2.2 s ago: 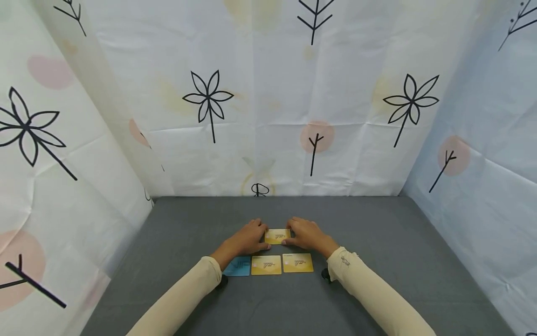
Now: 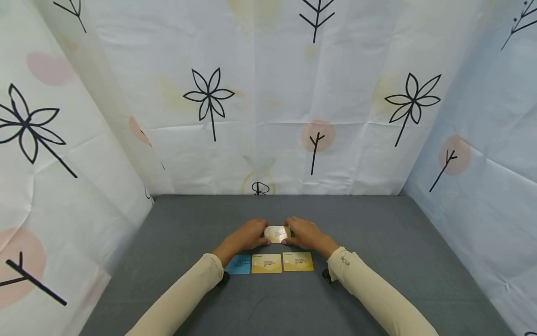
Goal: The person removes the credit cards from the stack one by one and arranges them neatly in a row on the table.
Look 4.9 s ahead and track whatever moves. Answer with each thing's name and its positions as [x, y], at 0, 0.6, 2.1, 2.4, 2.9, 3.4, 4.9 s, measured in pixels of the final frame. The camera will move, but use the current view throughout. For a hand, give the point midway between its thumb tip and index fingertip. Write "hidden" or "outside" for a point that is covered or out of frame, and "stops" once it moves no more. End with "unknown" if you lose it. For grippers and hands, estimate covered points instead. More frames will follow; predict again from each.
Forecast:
gold credit card: [278, 234] [278, 233] [284, 237] [287, 238] [290, 240] [294, 240] [303, 247]
left hand: [269, 237] [269, 237] [275, 242] [277, 242] [281, 244] [283, 245] [292, 249]
right hand: [282, 237] [283, 235] [289, 240] [291, 241] [295, 244] [298, 245] [309, 251]

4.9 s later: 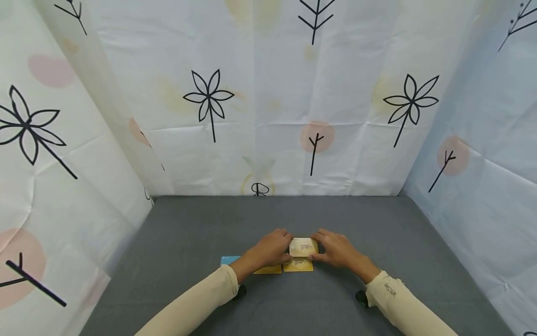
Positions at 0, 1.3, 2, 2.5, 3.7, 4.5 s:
gold credit card: [303, 247] [312, 253] [318, 255] [320, 254] [329, 258] [330, 258]
left hand: [292, 250] [300, 257] [306, 258] [309, 259] [317, 263] [317, 263]
right hand: [308, 251] [317, 257] [323, 258] [326, 258] [335, 261] [335, 261]

